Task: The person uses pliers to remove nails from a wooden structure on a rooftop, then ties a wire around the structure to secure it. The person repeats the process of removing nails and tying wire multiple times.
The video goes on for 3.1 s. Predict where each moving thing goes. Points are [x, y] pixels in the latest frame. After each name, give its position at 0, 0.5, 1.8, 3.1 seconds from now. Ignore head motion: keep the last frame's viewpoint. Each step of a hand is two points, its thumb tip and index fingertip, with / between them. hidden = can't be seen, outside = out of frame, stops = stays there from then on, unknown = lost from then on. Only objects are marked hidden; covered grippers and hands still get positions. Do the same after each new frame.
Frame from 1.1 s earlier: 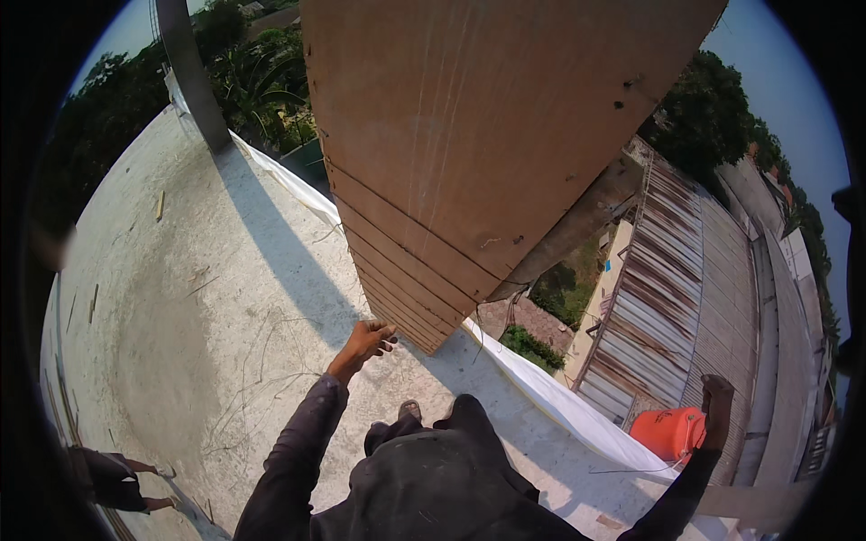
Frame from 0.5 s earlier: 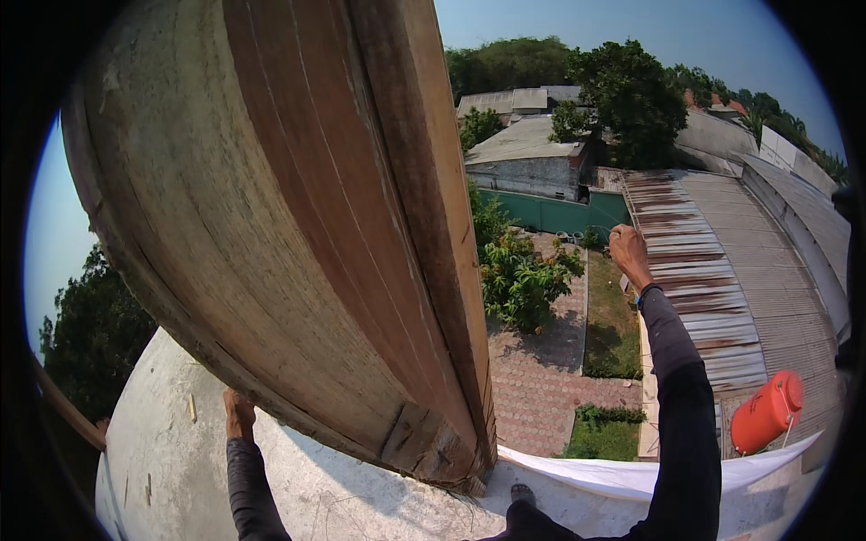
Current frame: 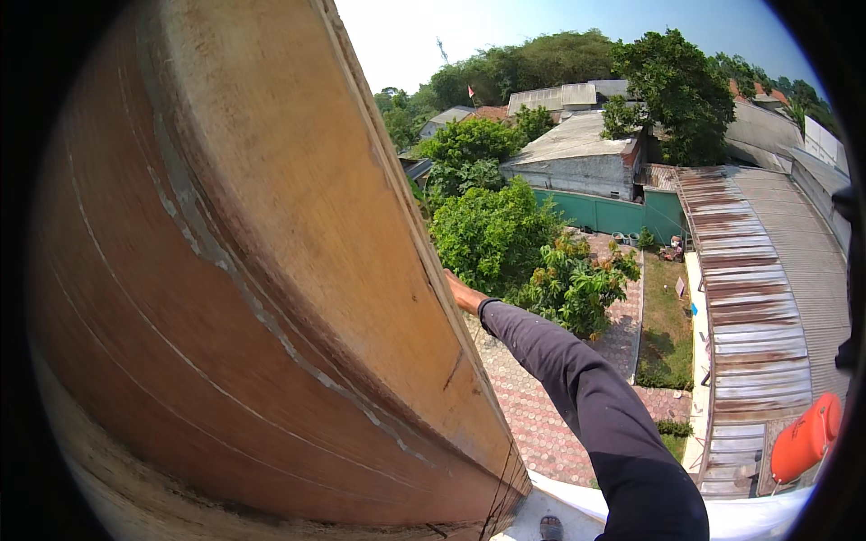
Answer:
thin metal tie wire: hidden hidden [538, 408] [341, 524]
left hand: [268, 375]/[277, 376] [274, 368]/[282, 370] [265, 416]/[271, 416] [270, 461]/[276, 462]
right hand: [424, 289]/[421, 287] [383, 313]/[379, 308] [459, 308]/[466, 321] outside

